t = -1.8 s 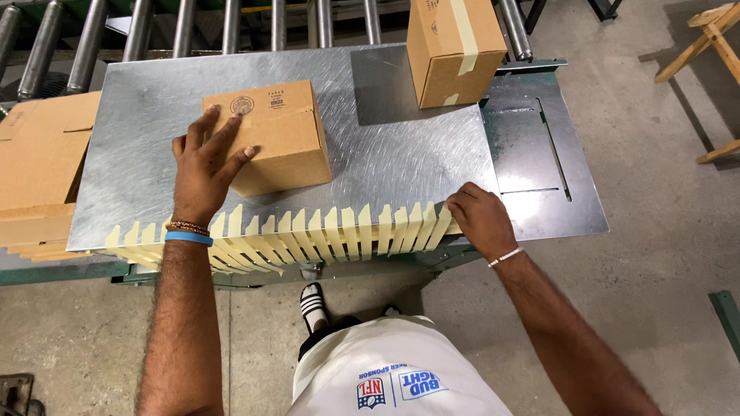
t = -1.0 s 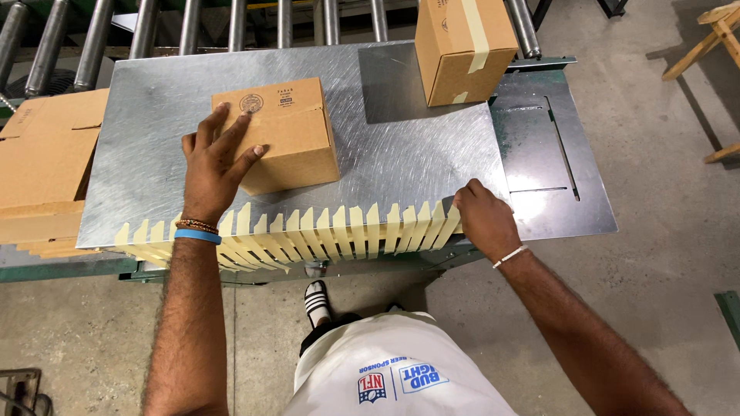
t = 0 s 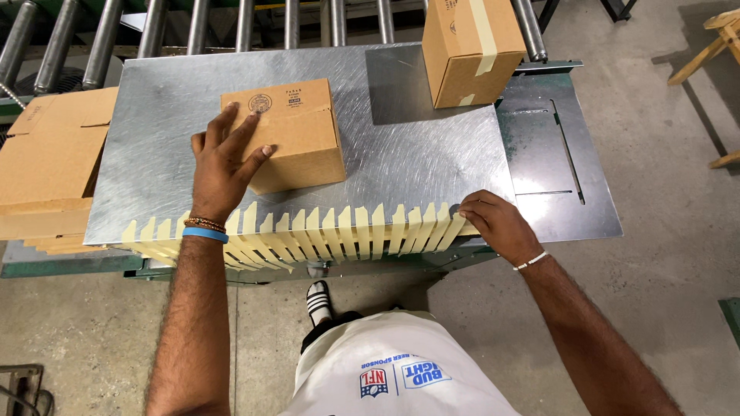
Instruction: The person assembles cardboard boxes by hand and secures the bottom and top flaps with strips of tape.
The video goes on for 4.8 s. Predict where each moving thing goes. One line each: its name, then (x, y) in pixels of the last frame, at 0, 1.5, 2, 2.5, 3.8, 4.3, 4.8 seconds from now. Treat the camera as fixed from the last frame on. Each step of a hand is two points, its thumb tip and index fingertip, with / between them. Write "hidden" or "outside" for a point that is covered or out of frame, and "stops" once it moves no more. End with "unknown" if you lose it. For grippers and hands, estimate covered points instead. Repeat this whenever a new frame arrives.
strip of cream masking tape: (451, 231) (366, 263) (302, 125) (297, 118) (273, 123) (224, 91) (261, 105)
left hand: (271, 150)/(256, 116) (268, 156)/(260, 127) (255, 151)/(266, 129) (291, 177)/(312, 179) (249, 143)/(243, 139) (171, 107)/(168, 108) (214, 120)/(214, 122)
right hand: (464, 211)/(459, 211) (376, 207)/(372, 218) (298, 71)/(297, 60) (299, 81)/(298, 64) (289, 81)/(289, 68) (277, 76)/(297, 64) (294, 81)/(316, 67)

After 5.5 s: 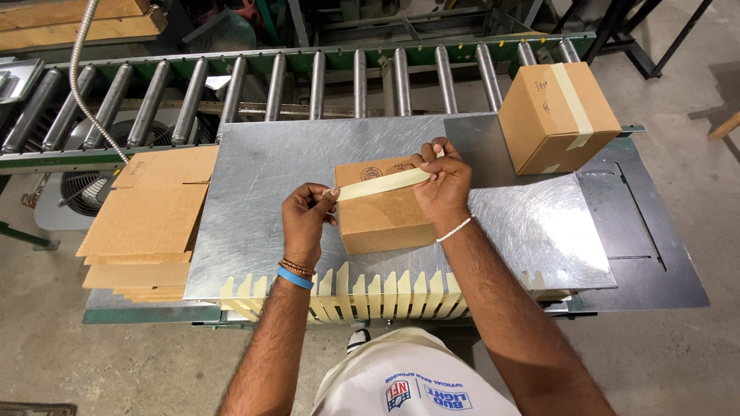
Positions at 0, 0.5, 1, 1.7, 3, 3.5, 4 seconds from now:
left hand: (338, 189)/(334, 194) (335, 193)/(336, 208) (330, 188)/(331, 205) (369, 209)/(360, 177) (367, 208)/(361, 178) (448, 220)/(422, 181) (370, 214)/(344, 182)
right hand: (424, 169)/(439, 149) (423, 171)/(439, 149) (424, 170)/(438, 148) (447, 161)/(453, 160) (441, 188)/(448, 192) (440, 189)/(447, 194) (438, 184)/(438, 202)

